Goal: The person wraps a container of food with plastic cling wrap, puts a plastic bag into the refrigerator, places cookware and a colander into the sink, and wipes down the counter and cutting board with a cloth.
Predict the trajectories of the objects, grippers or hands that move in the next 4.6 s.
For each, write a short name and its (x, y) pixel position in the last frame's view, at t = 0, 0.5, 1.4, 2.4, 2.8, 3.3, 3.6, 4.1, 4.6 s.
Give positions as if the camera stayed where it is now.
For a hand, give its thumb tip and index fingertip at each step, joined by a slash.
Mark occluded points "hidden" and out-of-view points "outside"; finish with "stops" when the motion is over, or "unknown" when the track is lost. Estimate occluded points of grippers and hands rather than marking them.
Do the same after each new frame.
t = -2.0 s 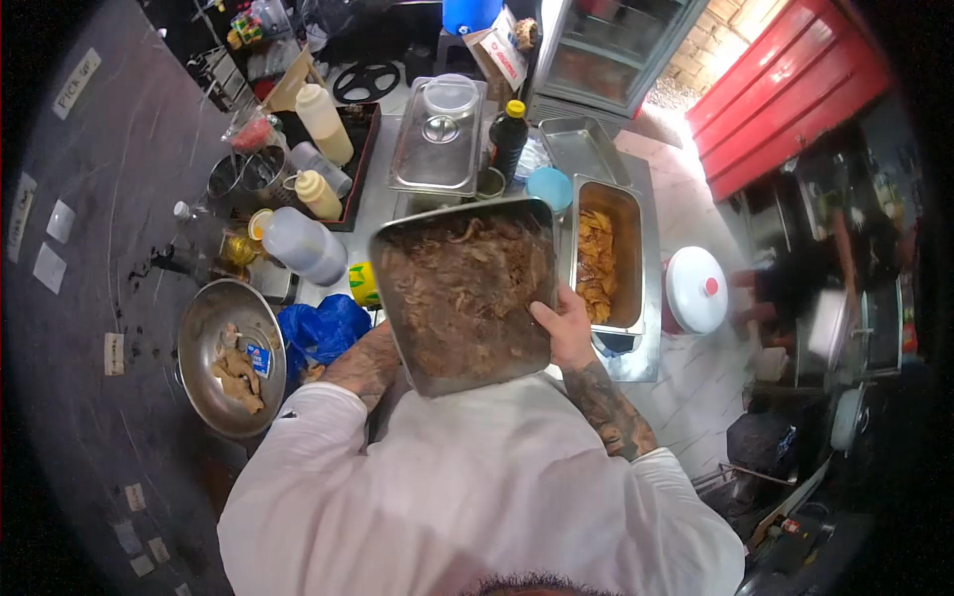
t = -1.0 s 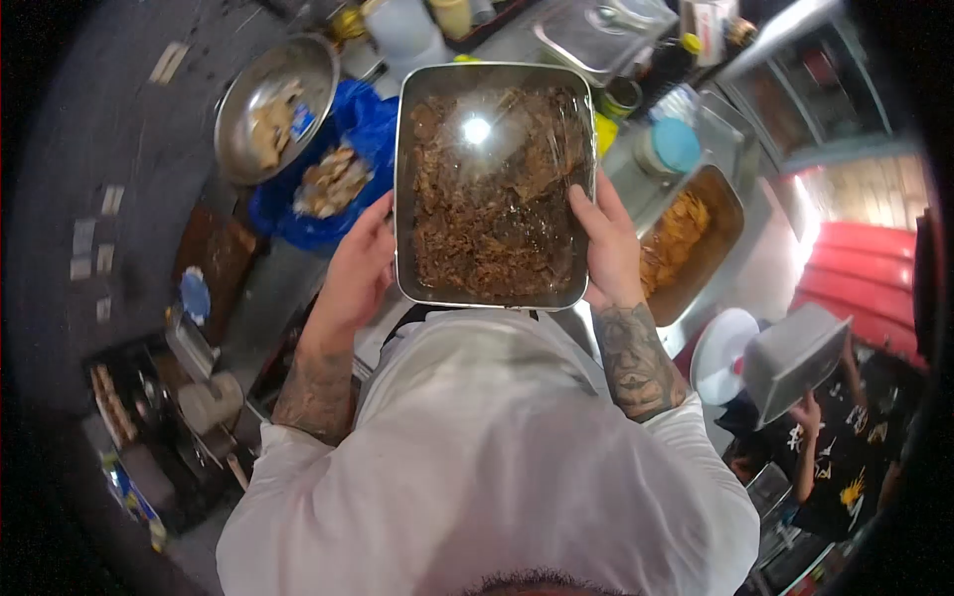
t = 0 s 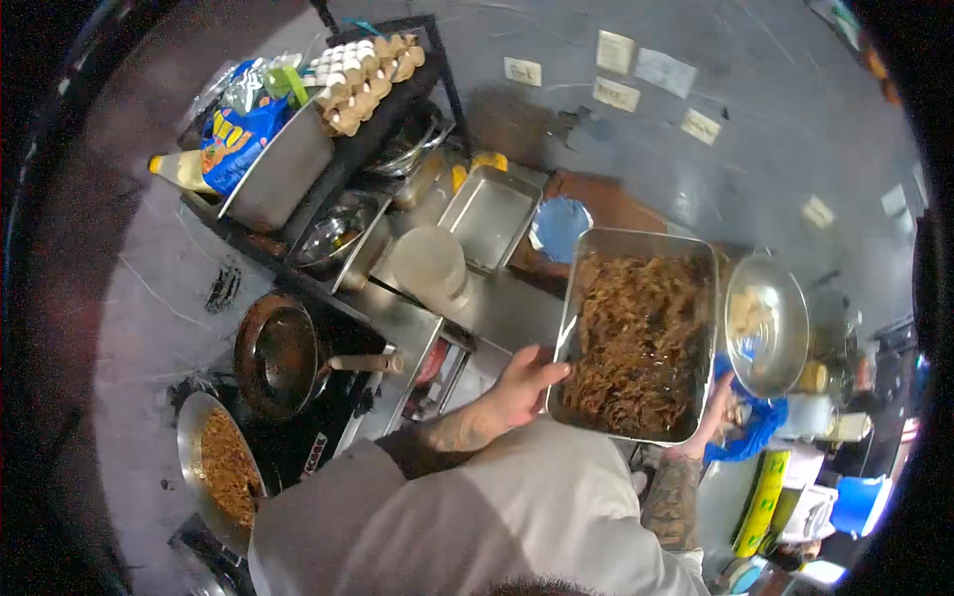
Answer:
steel tray of shredded meat: (637, 337) (560, 270) (622, 260) (643, 201) (683, 209) (725, 275) (724, 278) (715, 262) (697, 264)
steel colander: (405, 145) (405, 145) (400, 143) (532, 284) (575, 260) (611, 233) stops
flat notched metal sheet: hidden hidden hidden (406, 151) (406, 151) (406, 151) (406, 151) (414, 141) (406, 131)
left hand: (571, 366)/(574, 352) (526, 327)/(521, 310) (412, 135)/(423, 147) (526, 319)/(528, 317) (566, 291)/(570, 290) (608, 255)/(615, 266) (521, 230)/(513, 235) (391, 162)/(405, 158) (364, 144)/(377, 140)
right hand: (733, 374)/(703, 345) (640, 316)/(626, 290) (690, 311)/(672, 293) (710, 243)/(698, 239) (744, 264)/(729, 256) (770, 339)/(755, 323) (767, 344)/(750, 326) (757, 328)/(742, 310) (742, 328)/(727, 312)

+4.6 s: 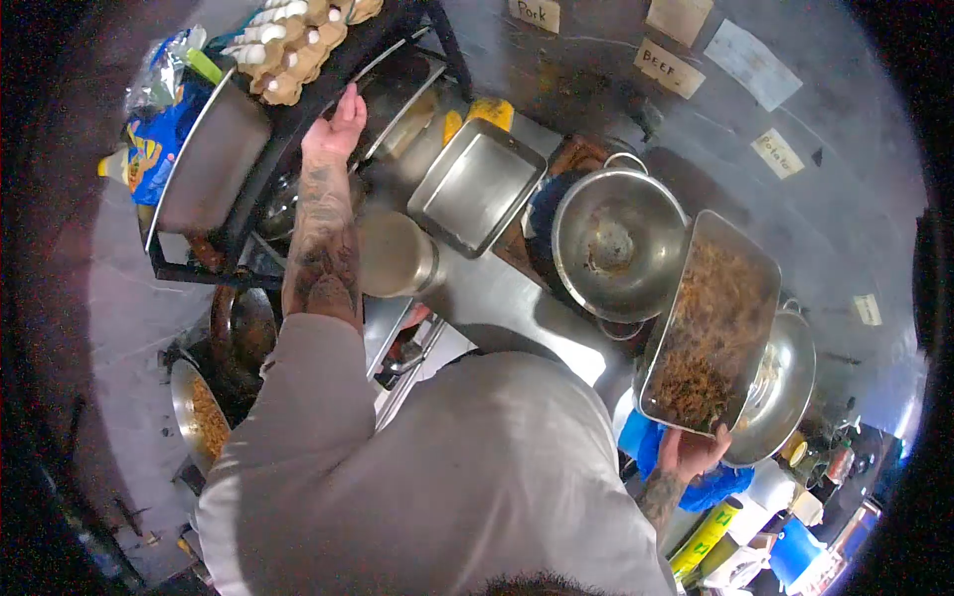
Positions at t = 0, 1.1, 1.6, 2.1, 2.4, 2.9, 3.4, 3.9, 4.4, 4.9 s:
steel tray of shredded meat: (711, 325) (710, 318) (707, 318) (697, 322) (714, 332) (725, 345) (712, 334) (750, 330) (736, 324) (735, 326)
flat notched metal sheet: (373, 82) (386, 99) (400, 89) (391, 104) (396, 110) (396, 94) (379, 139) (552, 255) (600, 277) (572, 302)
left hand: (319, 103)/(339, 94) (351, 134)/(368, 127) (361, 132)/(376, 133) (355, 142)/(368, 144) (354, 137)/(365, 138) (353, 136)/(356, 134) (385, 197)/(389, 185) (500, 355)/(514, 330) (548, 368)/(549, 363) (335, 180)/(325, 184)
right hand: (727, 430)/(722, 395) (729, 425)/(724, 387) (728, 425)/(724, 386) (721, 426)/(718, 391) (729, 436)/(728, 399) (733, 450)/(734, 407) (731, 438)/(725, 399) (758, 433)/(752, 399) (751, 425)/(742, 389) (751, 429)/(742, 390)

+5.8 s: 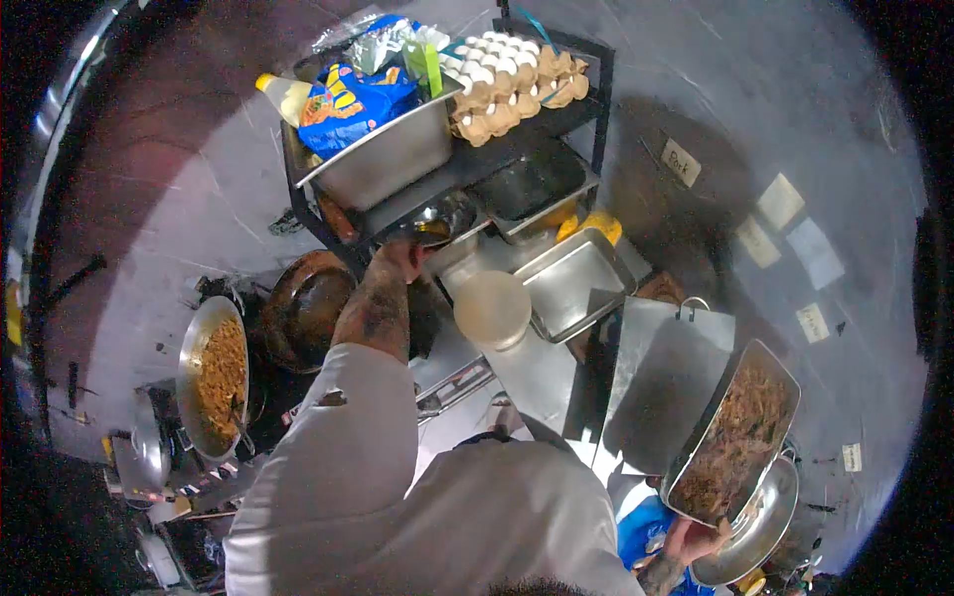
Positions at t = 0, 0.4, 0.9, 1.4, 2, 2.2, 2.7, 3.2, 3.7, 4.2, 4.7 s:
steel tray of shredded meat: (733, 435) (736, 424) (717, 420) (715, 428) (702, 406) stops
steel mixing bowl: (432, 222) (434, 222) (435, 222) (452, 249) (332, 361) (253, 343) (254, 304) (259, 300) (263, 297) (256, 307) (290, 352)
left hand: (407, 232)/(416, 230) (400, 230)/(406, 230) (399, 239)/(403, 240) (417, 282)/(416, 284) (285, 401)/(282, 409) (229, 376)/(232, 385) (233, 335)/(227, 343) (239, 332)/(236, 344) (245, 329)/(236, 334) (245, 338)/(238, 339) (281, 401)/(280, 409)
right hand: (716, 518)/(730, 491) (726, 513)/(731, 487) (725, 504)/(723, 476) (719, 507)/(720, 484) (724, 487)/(719, 466) (712, 486)/(718, 467) (712, 494)/(726, 474) (728, 485)/(718, 463) stops

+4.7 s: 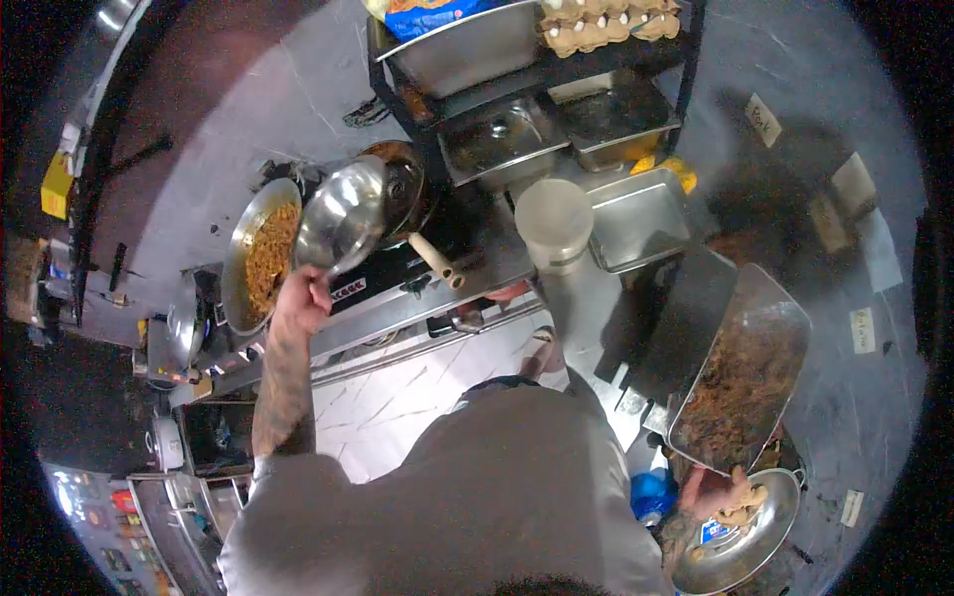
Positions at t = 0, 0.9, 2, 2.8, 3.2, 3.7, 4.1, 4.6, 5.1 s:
steel tray of shredded meat: (741, 372) (730, 417) (734, 417) (734, 418) (737, 406) (728, 407) (718, 405) (715, 414) (705, 407)
steel mixing bowl: (341, 218) (513, 123) (526, 118) (526, 118) (526, 118) (526, 118) (530, 114) (525, 148) (531, 154)
deep steel pan with lid: (502, 143) (502, 143) (502, 143) (532, 140) (519, 142) (525, 127) (531, 139) (536, 177) (545, 187)
left hand: (321, 269)/(318, 275) (481, 117)/(487, 121) (622, 273)/(612, 280) (518, 152)/(531, 154) (493, 150)/(506, 144) (493, 137)/(507, 133) (492, 148)/(510, 152) (510, 194)/(527, 190) (514, 208)/(533, 202)
right hand: (739, 468)/(740, 444) (703, 513)/(715, 486) (704, 514)/(722, 478) (706, 512)/(717, 482) (711, 508)/(719, 477) (706, 506)/(719, 475) (703, 503)/(714, 468) (705, 510)/(720, 476) (700, 501)/(713, 469)

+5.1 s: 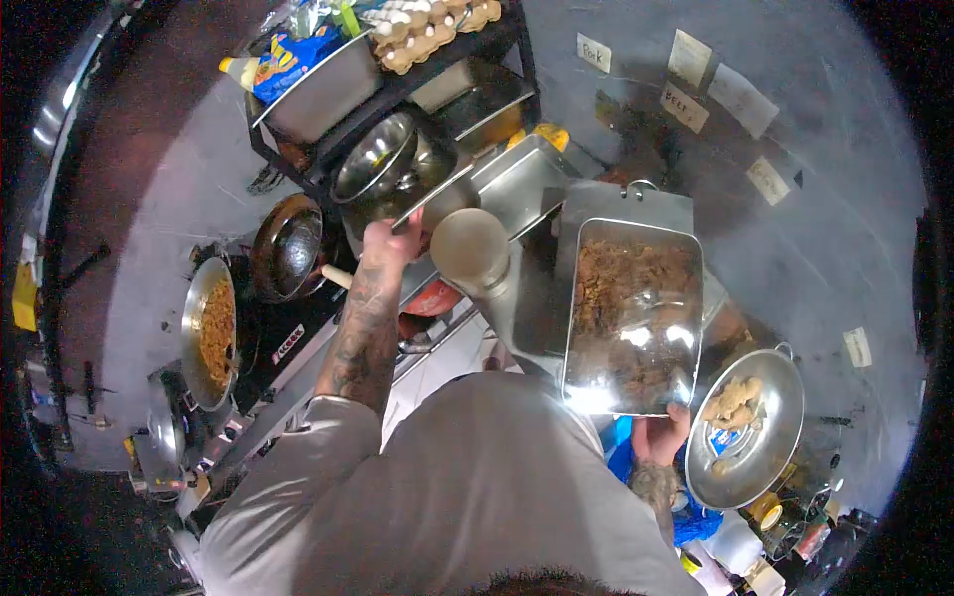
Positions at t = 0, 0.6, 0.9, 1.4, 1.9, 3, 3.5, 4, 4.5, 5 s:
steel tray of shredded meat: (634, 319) (644, 318) (657, 331) (667, 338) (659, 324) (646, 299) (651, 316) (667, 317) (486, 107) (472, 104)
steel mixing bowl: (374, 158) (411, 118) (438, 88) (456, 65) hidden hidden hidden hidden (361, 143) (370, 128)
deep steel pan with lid: (414, 186) (439, 158) (464, 126) (477, 88) (466, 83) (408, 130) (388, 150) (389, 143) (399, 165) (402, 168)
open steel pan: (477, 104) (477, 104) (477, 104) (477, 104) (477, 104) (440, 171) (422, 195) (425, 189) (431, 204) (436, 172)
left hand: (396, 215)/(412, 204) (411, 188)/(428, 204) (444, 148)/(463, 156) (447, 92)/(463, 89) (444, 115)/(450, 115) (394, 182)/(399, 177) (378, 205)/(373, 208) (397, 211)/(374, 211) (396, 215)/(395, 212) (384, 203)/(393, 202)
right hand: (673, 408)/(673, 375) (677, 400)/(674, 369) (676, 421)/(684, 391) (671, 433)/(686, 412) (645, 434)/(670, 417) (673, 413)/(681, 390) (684, 405)/(682, 379) (687, 404)/(694, 372) (570, 132)/(567, 138) (507, 124)/(512, 121)

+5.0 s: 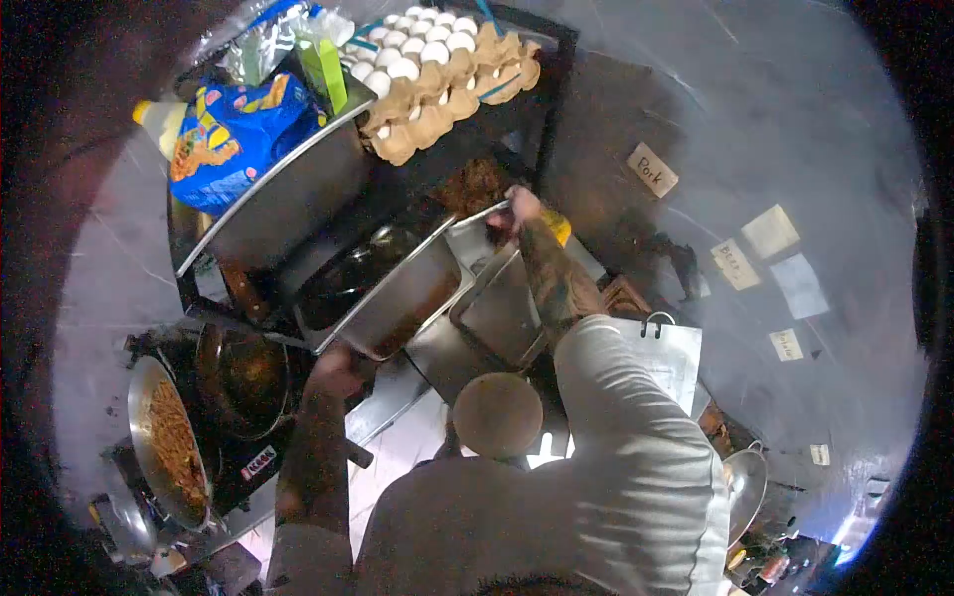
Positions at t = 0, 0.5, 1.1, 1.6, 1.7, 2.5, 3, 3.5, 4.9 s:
flat notched metal sheet: (663, 358) (663, 358) (663, 358) (663, 358) (663, 358) (608, 446) (606, 448) (565, 404) (492, 322)
steel mixing bowl: (358, 268) (351, 258) (350, 266) (368, 224) (372, 229) (375, 221) (390, 236) (407, 248) hidden
deep steel pan with lid: (388, 291) (384, 283) (394, 286) (422, 257) (419, 259) (417, 261) (450, 302) (433, 321) hidden
open steel pan: (444, 320) (441, 329) (438, 319) (450, 308) (453, 315) (453, 311) (479, 340) (471, 358) hidden
empty shallow steel tray: (504, 310) (515, 302) (630, 319) (658, 420) (651, 428) (658, 436) (676, 441) (669, 481) (478, 274)
left hand: (364, 333)/(372, 325) (365, 338)/(381, 324) (376, 352)/(384, 336) (393, 322)/(403, 312) (398, 325)/(409, 317) (405, 344)/(403, 330) (432, 374)/(421, 362) (460, 384)/(434, 359) (411, 368)/(423, 368)
right hand: (500, 206)/(504, 201) (554, 269)/(560, 261) (679, 273)/(685, 252) (668, 469)/(681, 458) (655, 483)/(666, 475) (622, 494)/(630, 487) (651, 494)/(666, 481) (683, 470)/(690, 445) (659, 456)/(653, 450)

